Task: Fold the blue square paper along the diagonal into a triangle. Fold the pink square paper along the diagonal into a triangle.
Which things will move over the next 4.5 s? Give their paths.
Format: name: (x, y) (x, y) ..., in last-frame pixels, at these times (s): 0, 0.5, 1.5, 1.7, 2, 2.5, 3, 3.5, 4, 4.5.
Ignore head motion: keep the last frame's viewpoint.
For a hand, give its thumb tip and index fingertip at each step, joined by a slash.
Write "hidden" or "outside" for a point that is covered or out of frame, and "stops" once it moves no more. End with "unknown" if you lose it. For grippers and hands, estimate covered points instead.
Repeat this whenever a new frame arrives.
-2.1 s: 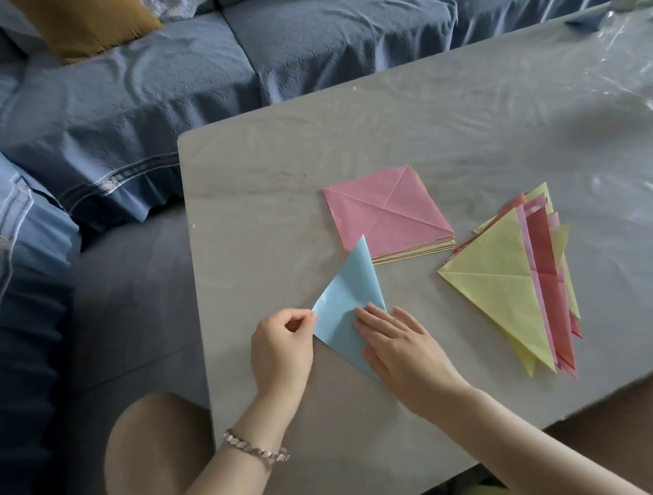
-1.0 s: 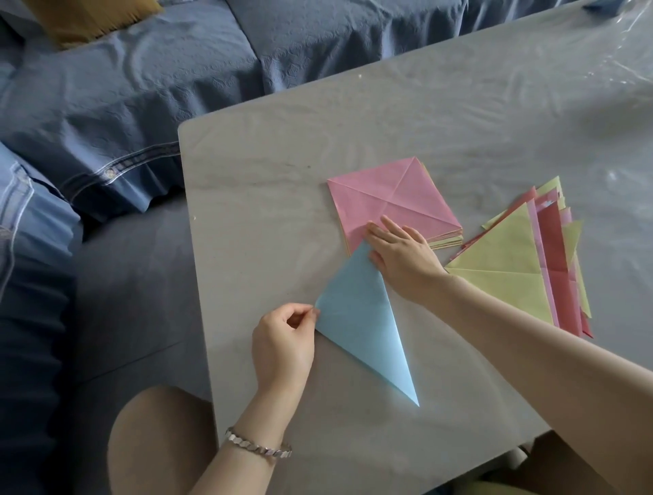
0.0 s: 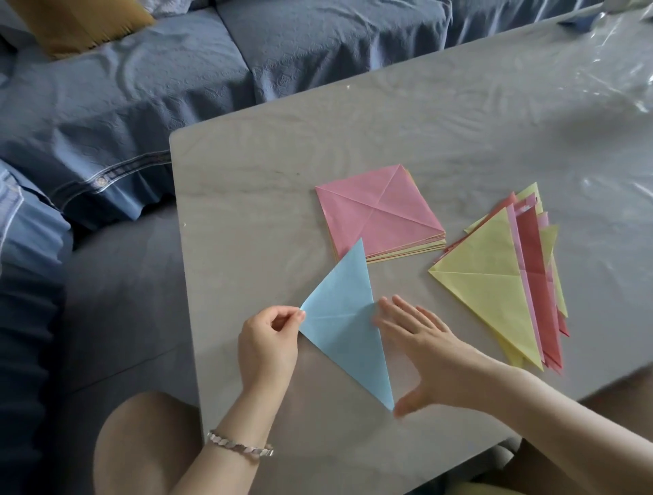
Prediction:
blue square paper: (348, 317) (500, 282) stops
pink square paper: (377, 209) (377, 209) (354, 236) (356, 236) (354, 236) (340, 290) (342, 292) (357, 307) (367, 318) (365, 321)
left hand: (298, 309)/(303, 313) (338, 255)/(329, 241) (331, 247)/(297, 240) (339, 239)/(297, 240) (338, 252)/(328, 253) (308, 267)/(290, 263) (299, 283)/(300, 283) (308, 291)/(318, 292) (344, 285)/(352, 274) (347, 287)/(350, 267)
right hand: (379, 405)/(365, 304) (496, 286)/(491, 261) (354, 294)/(351, 256) (352, 293)/(350, 257) (356, 303)/(355, 269) (358, 317)/(348, 320) (378, 319)/(366, 319) (381, 291)/(378, 290) (379, 298)/(380, 273) (376, 282)/(372, 276)

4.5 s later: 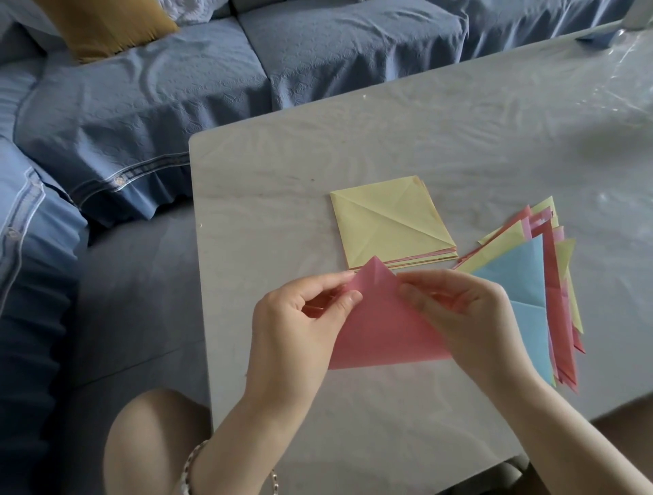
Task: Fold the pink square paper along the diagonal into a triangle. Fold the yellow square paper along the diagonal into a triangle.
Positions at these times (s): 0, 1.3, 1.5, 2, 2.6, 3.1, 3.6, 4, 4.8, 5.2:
pink square paper: (381, 327) (375, 330) (370, 344) (356, 319) (358, 312) (361, 317) (360, 318) (363, 318) (448, 289) (531, 287)
left hand: (364, 292)/(369, 273) (355, 295)/(365, 290) (362, 300)/(367, 284) (321, 304)/(326, 302) (315, 310)/(323, 312) (316, 312)/(321, 312) (316, 311)/(321, 312) (316, 310)/(321, 311) (350, 292)/(355, 290) (347, 265)/(336, 244)
right hand: (393, 289)/(390, 282) (392, 292)/(386, 292) (385, 304)/(375, 306) (339, 316)/(324, 306) (391, 322)/(384, 319) (370, 259)/(364, 238) (367, 286)/(368, 238) (386, 366)/(379, 282) (466, 287)/(448, 264) (496, 304)/(479, 269)

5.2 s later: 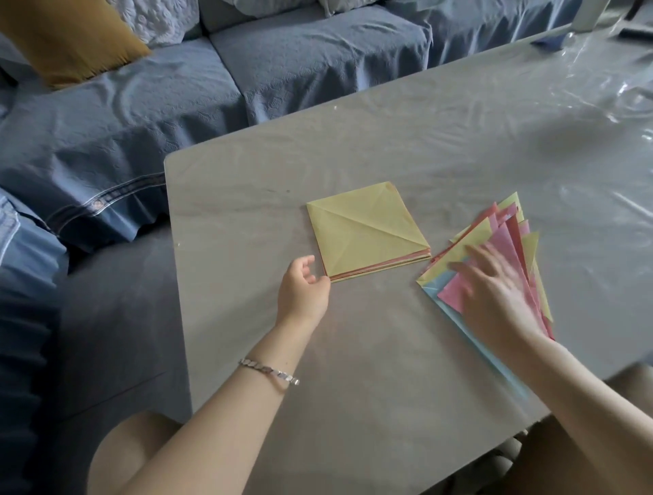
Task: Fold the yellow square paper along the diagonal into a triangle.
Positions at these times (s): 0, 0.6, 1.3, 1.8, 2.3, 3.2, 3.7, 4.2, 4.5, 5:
yellow square paper: (366, 227) (347, 242) (345, 261) (343, 260) (330, 321) (342, 313) (343, 335) (341, 340) (342, 339) (333, 357)
left hand: (323, 273)/(312, 253) (319, 273)/(300, 258) (322, 272)/(318, 275) (298, 278)/(281, 270) (300, 291)/(288, 288) (333, 289)/(321, 269) (328, 308)/(330, 282) (328, 308)/(331, 286) (331, 309)/(333, 293) (327, 314)/(329, 293)
right hand: (469, 299)/(451, 268) (347, 296)/(348, 260) (350, 328)/(354, 290) (359, 306)/(355, 303) (380, 362)/(369, 355) (368, 294)/(372, 296) (360, 302)/(357, 288) (357, 307)/(355, 295) (360, 306)/(358, 294) (353, 319)/(341, 312)

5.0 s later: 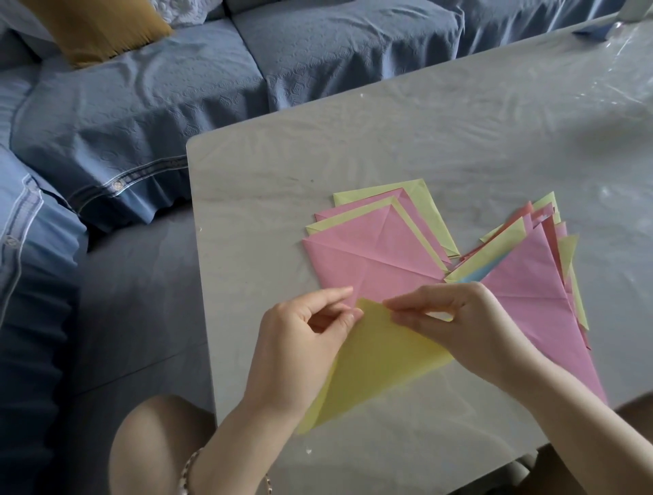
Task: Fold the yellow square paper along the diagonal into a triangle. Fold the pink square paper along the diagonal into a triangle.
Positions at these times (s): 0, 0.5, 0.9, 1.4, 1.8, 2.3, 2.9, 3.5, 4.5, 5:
yellow square paper: (373, 356) (372, 324) (364, 315) (363, 312) (365, 316) (365, 316) (368, 317) (508, 287) (525, 287) (525, 287)
pink square paper: (372, 255) (372, 255) (372, 255) (372, 255) (372, 255) (372, 255) (372, 255) (372, 255) (374, 254) (355, 319)
left hand: (360, 310)/(364, 288) (325, 310)/(335, 310) (324, 314)/(331, 319) (321, 314)/(328, 319) (323, 316)/(327, 321) (322, 314)/(327, 320) (321, 313)/(326, 318) (339, 284)/(313, 266) (337, 270)/(338, 273) (323, 283)/(297, 267)
right hand: (387, 316)/(377, 308) (357, 305)/(339, 286) (379, 333)/(371, 340) (385, 296)/(383, 303) (360, 249)/(352, 236) (376, 301)/(365, 252) (413, 409)/(385, 308) (506, 296)/(492, 269) (367, 333)/(365, 280) (392, 352)/(380, 345)

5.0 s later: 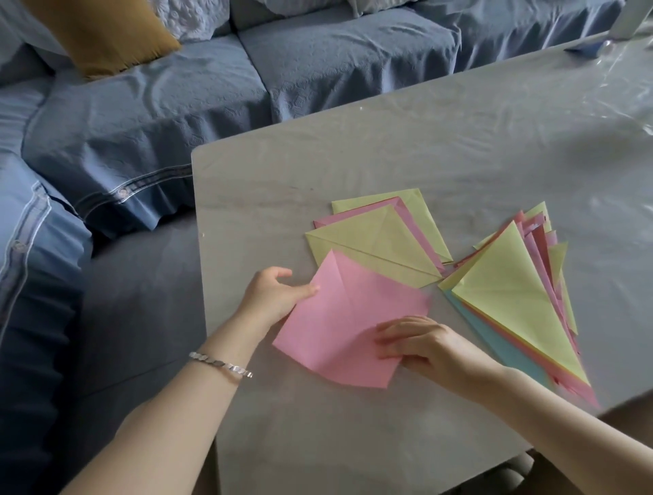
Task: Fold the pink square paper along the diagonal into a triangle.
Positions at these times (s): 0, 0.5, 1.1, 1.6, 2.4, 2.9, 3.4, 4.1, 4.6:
pink square paper: (348, 319) (361, 305) (370, 319) (371, 327) (370, 334) (370, 357) (350, 307) (356, 315) (355, 313)
left hand: (320, 287)/(295, 272) (322, 297)/(336, 299) (356, 291)/(355, 262) (346, 297)/(353, 275) (353, 300)/(357, 283) (360, 311)/(369, 301) (321, 303)/(326, 305) (319, 306)/(320, 309) (318, 306)/(319, 308)
right hand: (386, 355)/(375, 349) (385, 297)/(383, 298) (380, 303)/(385, 301) (379, 294)/(377, 283) (377, 299)/(377, 289) (370, 311)/(350, 309) (354, 324)/(349, 335) (360, 256)/(352, 240) (365, 324)/(365, 267)

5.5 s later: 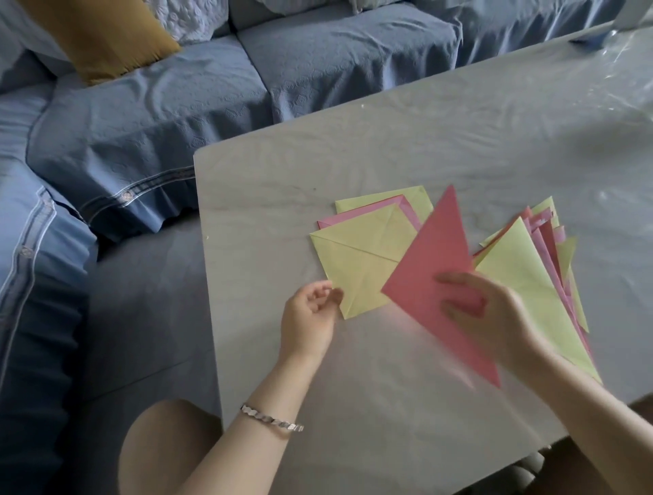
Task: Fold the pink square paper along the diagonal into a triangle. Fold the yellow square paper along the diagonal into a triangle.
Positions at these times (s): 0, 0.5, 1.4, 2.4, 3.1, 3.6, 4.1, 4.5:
pink square paper: (441, 281) (515, 285) stops
yellow square paper: (367, 254) (367, 254) (359, 314) (354, 319) (360, 340) (369, 339) (364, 366) (383, 330)
left hand: (341, 287)/(338, 284) (330, 280)/(319, 271) (318, 279)/(299, 271) (361, 290)/(358, 271) (363, 300)/(360, 276) (359, 301)/(363, 283) (381, 315)/(381, 304) (345, 293)/(354, 300)
right hand: (437, 308)/(430, 275) (418, 314)/(406, 279) (384, 352)/(372, 344) (386, 302)/(394, 305) (387, 299)/(389, 291) (388, 301)/(389, 294) (379, 320)/(369, 316) (362, 281)/(357, 270)

